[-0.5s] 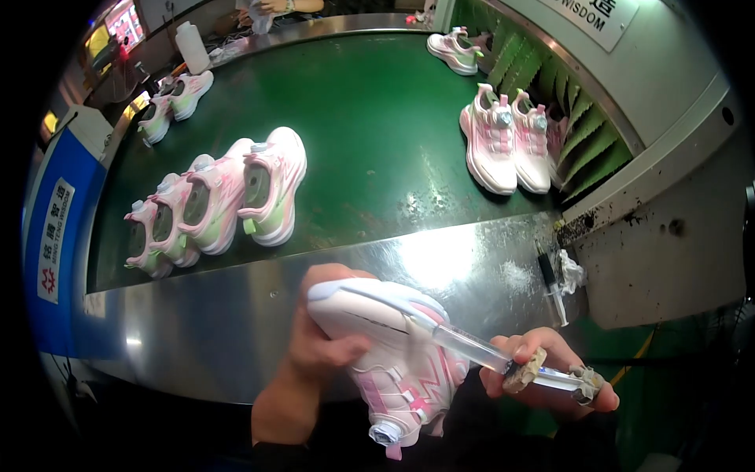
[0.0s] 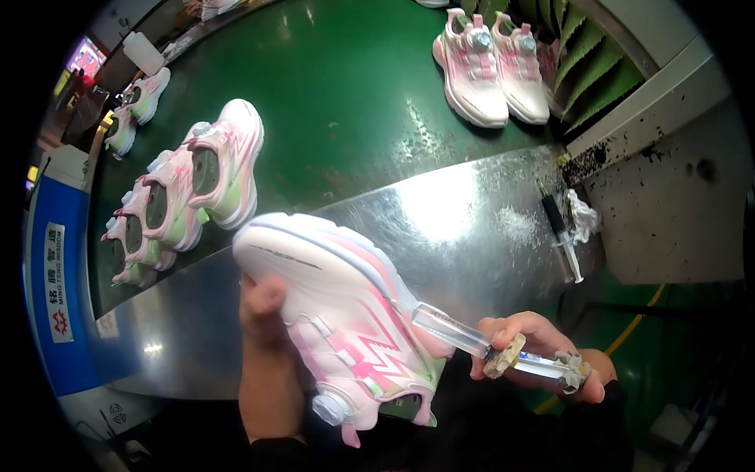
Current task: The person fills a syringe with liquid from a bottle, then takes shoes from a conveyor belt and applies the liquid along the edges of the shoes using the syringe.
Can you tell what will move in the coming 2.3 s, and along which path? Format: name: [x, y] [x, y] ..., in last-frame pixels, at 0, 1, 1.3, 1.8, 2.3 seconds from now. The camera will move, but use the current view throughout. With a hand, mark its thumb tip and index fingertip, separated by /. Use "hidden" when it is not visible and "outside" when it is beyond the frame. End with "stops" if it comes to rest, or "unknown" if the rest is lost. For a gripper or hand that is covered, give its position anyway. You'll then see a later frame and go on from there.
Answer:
pink and white sneaker: [348, 321] [366, 310] [355, 315] [311, 335] [330, 362]
clear syringe with taped grips: [495, 350] [516, 377] [517, 369] [491, 354] [486, 374]
left hand: [276, 288]/[320, 227] [275, 268]/[305, 224] [291, 278]/[305, 239] [270, 373]/[251, 337] [324, 433]/[314, 387]
right hand: [611, 397]/[488, 338] [597, 420]/[514, 372] [590, 413]/[514, 363] [541, 414]/[486, 349] [531, 441]/[479, 369]

